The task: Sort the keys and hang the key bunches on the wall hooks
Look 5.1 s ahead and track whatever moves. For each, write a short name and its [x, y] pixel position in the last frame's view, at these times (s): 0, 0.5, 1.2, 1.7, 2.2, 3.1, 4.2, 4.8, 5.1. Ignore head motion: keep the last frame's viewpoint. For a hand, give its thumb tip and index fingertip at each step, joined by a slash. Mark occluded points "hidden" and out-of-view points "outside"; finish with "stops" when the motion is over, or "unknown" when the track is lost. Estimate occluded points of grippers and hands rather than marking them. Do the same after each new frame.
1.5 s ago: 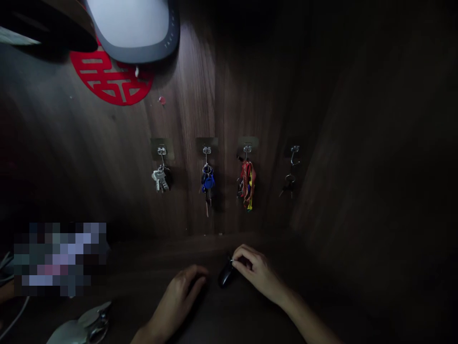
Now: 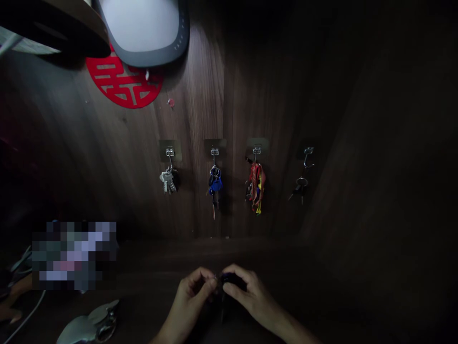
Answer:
black key with dark fob: [226, 290] [258, 258] [318, 183] [312, 179] [309, 183] stops
silver remote keychain with mouse-shaped charm: [87, 326] [87, 326] [87, 326] [87, 326] [87, 326] [87, 326] [169, 281] [221, 271] [225, 273]
left hand: [217, 278]/[215, 288] [214, 289]/[217, 294] [212, 292]/[217, 293] [211, 292]/[216, 293] [211, 293]/[216, 294] [177, 282]/[184, 270] [198, 266]/[203, 257] [223, 270]/[220, 254] [225, 272]/[222, 255]
right hand: [225, 285]/[221, 283] [259, 242]/[252, 244] [321, 171]/[319, 175] [308, 178]/[311, 178] [306, 208]/[311, 203] [254, 267]/[249, 272] [250, 266]/[247, 270] [230, 279]/[222, 273] [231, 279]/[225, 276]

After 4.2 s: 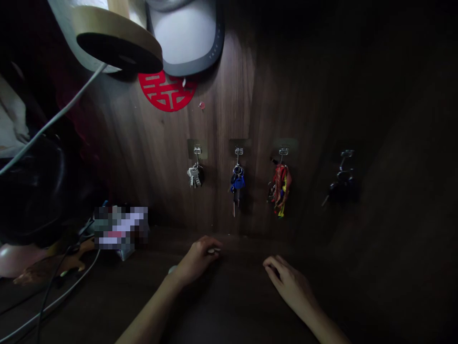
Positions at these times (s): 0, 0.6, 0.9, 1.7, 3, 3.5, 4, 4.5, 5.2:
silver remote keychain with mouse-shaped charm: [193, 262] [240, 264] [243, 266] [250, 270] [290, 263] [341, 196] stops
left hand: [217, 256]/[222, 249] [242, 263]/[239, 249] [244, 266]/[241, 250] [238, 256]/[241, 256] [237, 260]/[238, 260] [241, 269]/[243, 273] unknown
right hand: [268, 267]/[265, 271] [248, 274]/[240, 268] [248, 274]/[243, 270] [263, 259]/[263, 265] [298, 240]/[295, 244] [363, 171]/[359, 178] [354, 176]/[352, 180] [324, 227]/[320, 224] [258, 275]/[252, 270]

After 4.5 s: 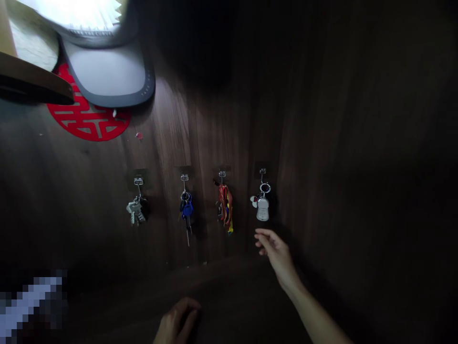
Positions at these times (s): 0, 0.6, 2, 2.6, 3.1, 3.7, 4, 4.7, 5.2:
bunch of silver keys: [137, 211] [137, 211] [131, 204] [127, 206] [122, 204] [106, 197] [110, 206] [121, 304] [118, 327]
left hand: [199, 309]/[202, 314] [183, 307]/[191, 301] [140, 206]/[124, 198] [142, 205]/[136, 200] [143, 204]/[135, 200] [140, 194]/[135, 191] [140, 203]/[133, 196] [128, 312]/[137, 293] [158, 261]/[157, 234]
right hand: [258, 234]/[256, 232] [212, 310]/[207, 305] unknown

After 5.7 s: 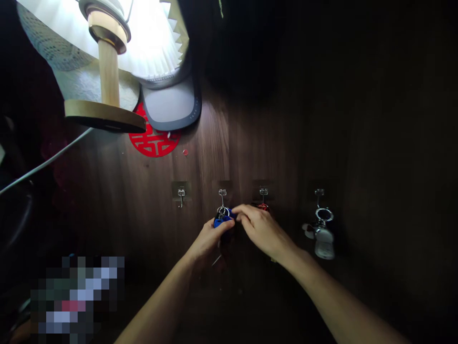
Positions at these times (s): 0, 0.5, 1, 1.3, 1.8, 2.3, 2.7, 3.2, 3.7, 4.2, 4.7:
black key with dark fob: hidden hidden hidden hidden hidden hidden hidden hidden hidden [360, 230] [343, 234]
silver remote keychain with mouse-shaped charm: [323, 238] [323, 238] [323, 238] [323, 238] [323, 238] [323, 238] [323, 238] [323, 238] [321, 242] [333, 246] [320, 243]
key bunch with blue tags: [223, 223] [212, 212] [200, 328] [200, 328] [200, 328] hidden hidden hidden hidden hidden hidden
key bunch with red and yellow cords: [263, 207] [263, 207] [263, 207] [263, 207] [263, 207] [271, 223] [273, 225] [275, 289] [264, 334] stops
small blue key fob: hidden hidden [223, 215] [224, 217] [218, 265] [216, 284] [214, 297] stops
left hand: [236, 221]/[232, 224] [225, 209]/[225, 220] [217, 276]/[218, 261] [230, 220]/[226, 218] [224, 266]/[222, 272] [277, 229]/[271, 224] [285, 230]/[275, 228] [277, 297]/[273, 293] [334, 233]/[313, 214] [357, 213]/[351, 235] [343, 225]/[335, 227]
right hand: [242, 216]/[226, 210] [241, 210]/[223, 196] [243, 218]/[227, 204] [242, 211]/[223, 194] [264, 209]/[247, 193] [279, 234]/[266, 226] [289, 210]/[266, 194] [332, 219]/[308, 201] [343, 244]/[329, 223] [362, 251]/[336, 242] [353, 219]/[324, 199]

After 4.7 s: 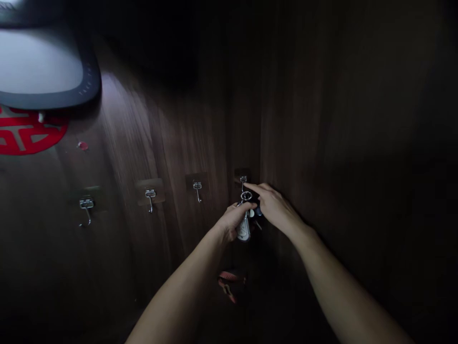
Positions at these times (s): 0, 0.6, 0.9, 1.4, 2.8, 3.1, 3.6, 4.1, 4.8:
black key with dark fob: [257, 212] [258, 205] [244, 211] [249, 195] hidden hidden hidden hidden hidden
silver remote keychain with mouse-shaped charm: [244, 223] [247, 216] [235, 241] [241, 230] outside outside outside stops
key bunch with red and yellow cords: [190, 341] [190, 341] [190, 341] [190, 341] outside outside outside stops
left hand: [256, 204]/[252, 207] [259, 196]/[256, 199] [251, 216]/[246, 215] [251, 206]/[251, 206] outside outside outside outside outside
right hand: [263, 198]/[245, 184] [260, 193]/[243, 182] [263, 196]/[243, 182] [263, 195]/[243, 182] outside outside outside outside [210, 315]/outside

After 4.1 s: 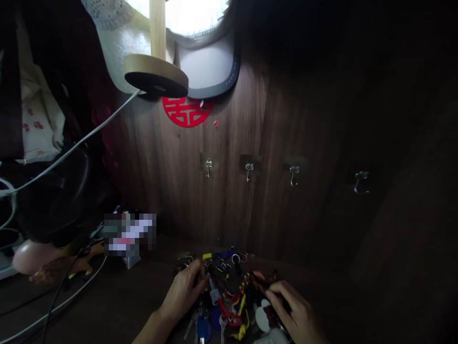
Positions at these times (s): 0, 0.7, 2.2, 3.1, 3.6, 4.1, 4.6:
bunch of silver keys: [185, 262] hidden hidden [204, 265] [184, 269] stops
left hand: [206, 276]/[203, 283] [197, 254]/[198, 288] [194, 259]/[200, 254] [206, 261]/[213, 260] [234, 276]/[237, 257] [234, 279]/[239, 279] [226, 269]/[225, 280]
right hand: [269, 293]/[269, 301] [306, 277]/[306, 311] [270, 290]/[260, 289] [286, 281]/[282, 291] [280, 279]/[278, 290] [279, 277]/[274, 283] [234, 258]/[228, 253]

